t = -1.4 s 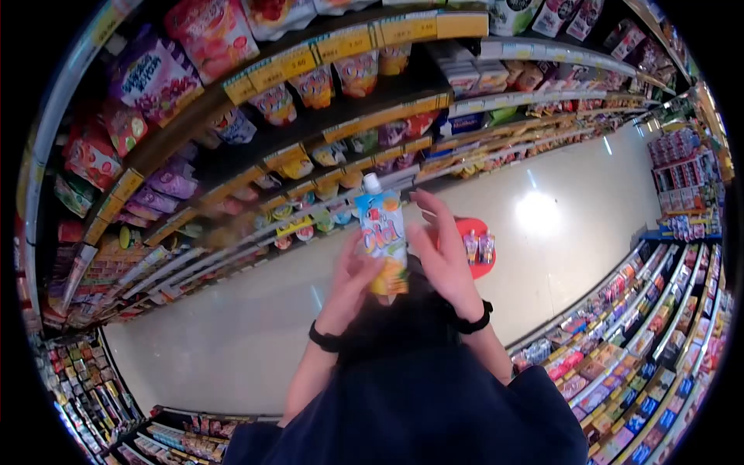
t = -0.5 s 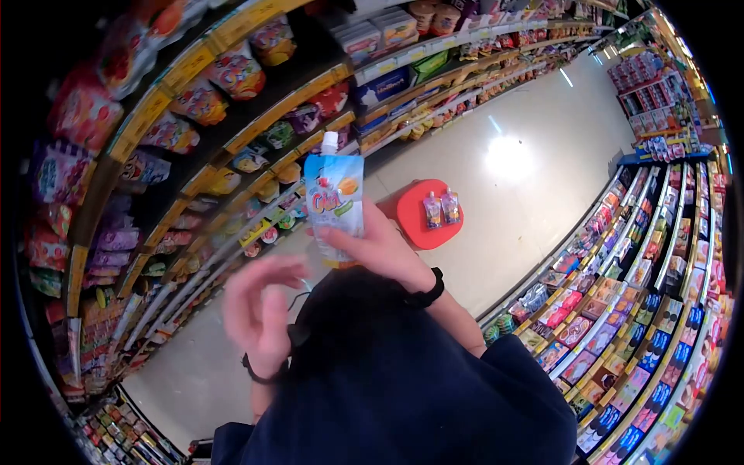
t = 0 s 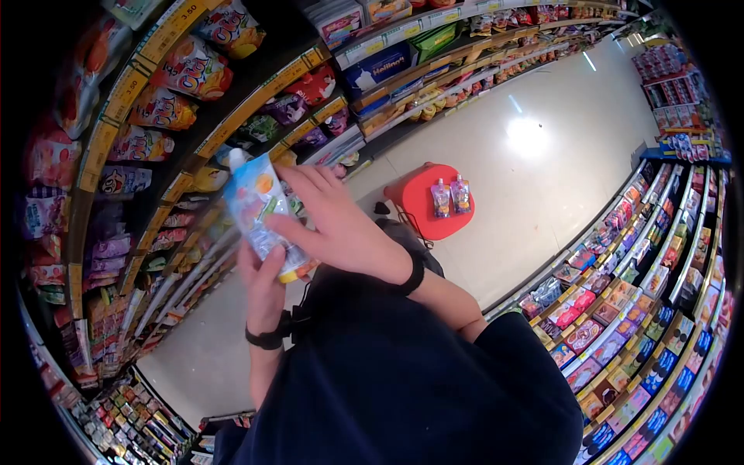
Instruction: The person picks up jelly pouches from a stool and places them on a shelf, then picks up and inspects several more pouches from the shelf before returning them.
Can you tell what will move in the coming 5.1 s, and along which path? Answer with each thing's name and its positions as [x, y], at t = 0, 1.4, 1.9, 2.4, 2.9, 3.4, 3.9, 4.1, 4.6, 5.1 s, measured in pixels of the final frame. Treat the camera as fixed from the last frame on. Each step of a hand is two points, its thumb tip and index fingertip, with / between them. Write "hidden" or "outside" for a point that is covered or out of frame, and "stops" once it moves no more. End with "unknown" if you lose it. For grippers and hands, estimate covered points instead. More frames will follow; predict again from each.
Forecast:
blue and yellow jelly pouch: [265, 215] [295, 175] [325, 171] [303, 169] [339, 175] [338, 175] [325, 150] [327, 155] [283, 173] [310, 196]
left hand: [272, 245]/[260, 217] [303, 282]/[281, 233] [284, 231]/[291, 205] [321, 234]/[300, 197] [309, 218]/[302, 189] [352, 222]/[349, 195] [289, 228]/[273, 176] [293, 206]/[277, 171] [322, 227]/[303, 189] [300, 265]/[289, 228]
right hand: [276, 223]/[284, 168] [291, 217]/[291, 164] [317, 209]/[305, 173] [318, 213]/[324, 150] [352, 156]/[337, 143] [359, 148]/[335, 142] [308, 181]/[302, 143] [311, 179]/[303, 157] [306, 194]/[313, 139] [298, 209]/[293, 181]

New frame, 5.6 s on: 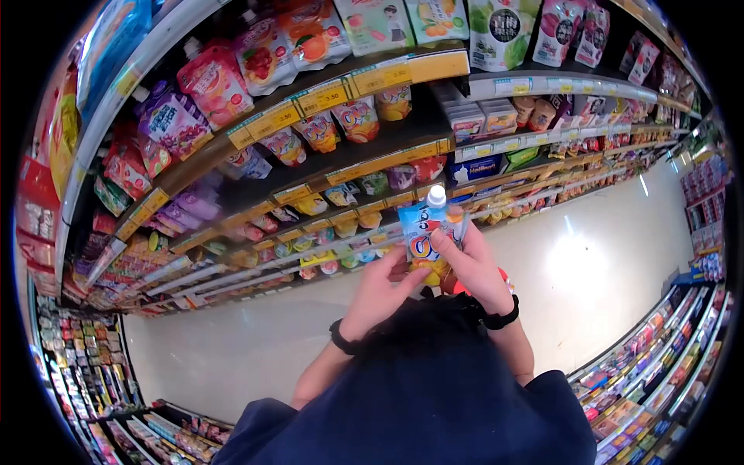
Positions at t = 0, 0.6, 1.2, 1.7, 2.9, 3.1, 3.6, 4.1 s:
blue and yellow jelly pouch: [432, 237] [416, 192] [409, 112] [399, 112] [395, 107] stops
left hand: [425, 274]/[418, 246] [403, 231]/[394, 209] [354, 183]/[330, 154] [355, 187]/[328, 153] [356, 185]/[332, 152] [357, 184]/[333, 152] [357, 184]/[332, 153] [338, 184]/[316, 157]
right hand: [434, 234]/[432, 210] [421, 216]/[421, 190] [412, 113]/[415, 99] [409, 115]/[413, 100] [492, 249]/[493, 249] [486, 330]/[483, 332] [477, 324]/[477, 327] [482, 303]/[492, 305]

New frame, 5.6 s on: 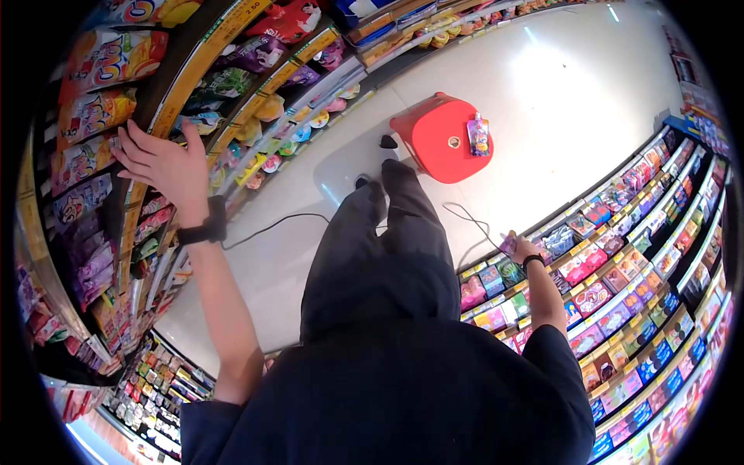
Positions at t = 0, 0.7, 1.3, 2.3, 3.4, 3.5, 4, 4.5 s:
purple jelly pouch: [511, 245] [424, 157] [254, 243] [248, 247] [302, 189] [301, 193] [274, 194] [352, 143]
left hand: [188, 115]/[131, 119] [262, 192]/[244, 153] [267, 262]/[240, 198] [302, 293]/[247, 210] [293, 262]/[267, 207] [321, 256]/[300, 201] [310, 245]/[299, 202] [291, 288]/[278, 254]
right hand: [513, 252]/[520, 241] [420, 185]/[433, 159] [290, 251]/[279, 177] [251, 250]/[251, 227] [287, 190]/[285, 147] [288, 190]/[285, 154] [286, 190]/[279, 138] [336, 131]/[331, 125]

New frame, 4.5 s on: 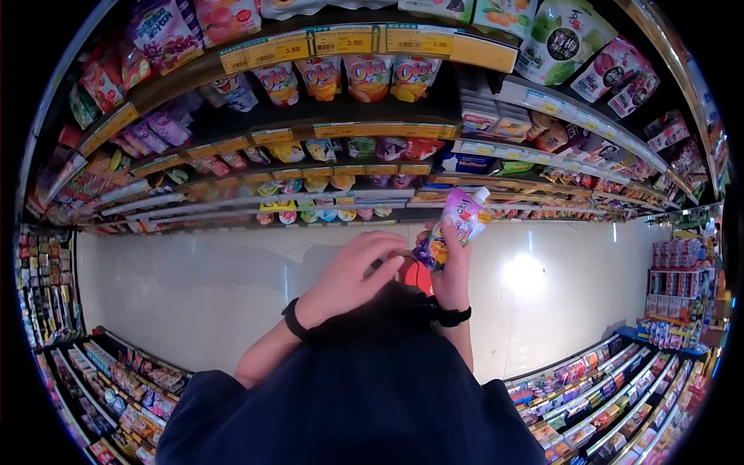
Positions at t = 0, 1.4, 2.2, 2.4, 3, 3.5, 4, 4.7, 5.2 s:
purple jelly pouch: [451, 229] [447, 236] [429, 214] [451, 220] [443, 241] [424, 240] [452, 248] [458, 239] [471, 225]
left hand: [398, 265]/[405, 246] [397, 258]/[402, 240] [412, 270]/[416, 248] [396, 257]/[401, 244] [414, 267]/[417, 253] [413, 281]/[420, 251] [403, 266]/[406, 245] [428, 287]/[442, 270] [323, 167]/[313, 132]
right hand: [448, 221]/[441, 218] [445, 228]/[437, 229] [433, 228]/[431, 206] [445, 227]/[451, 204] [453, 230]/[428, 220] [435, 237]/[428, 208] [466, 237]/[445, 211] [471, 225]/[444, 216] [474, 215]/[467, 205]

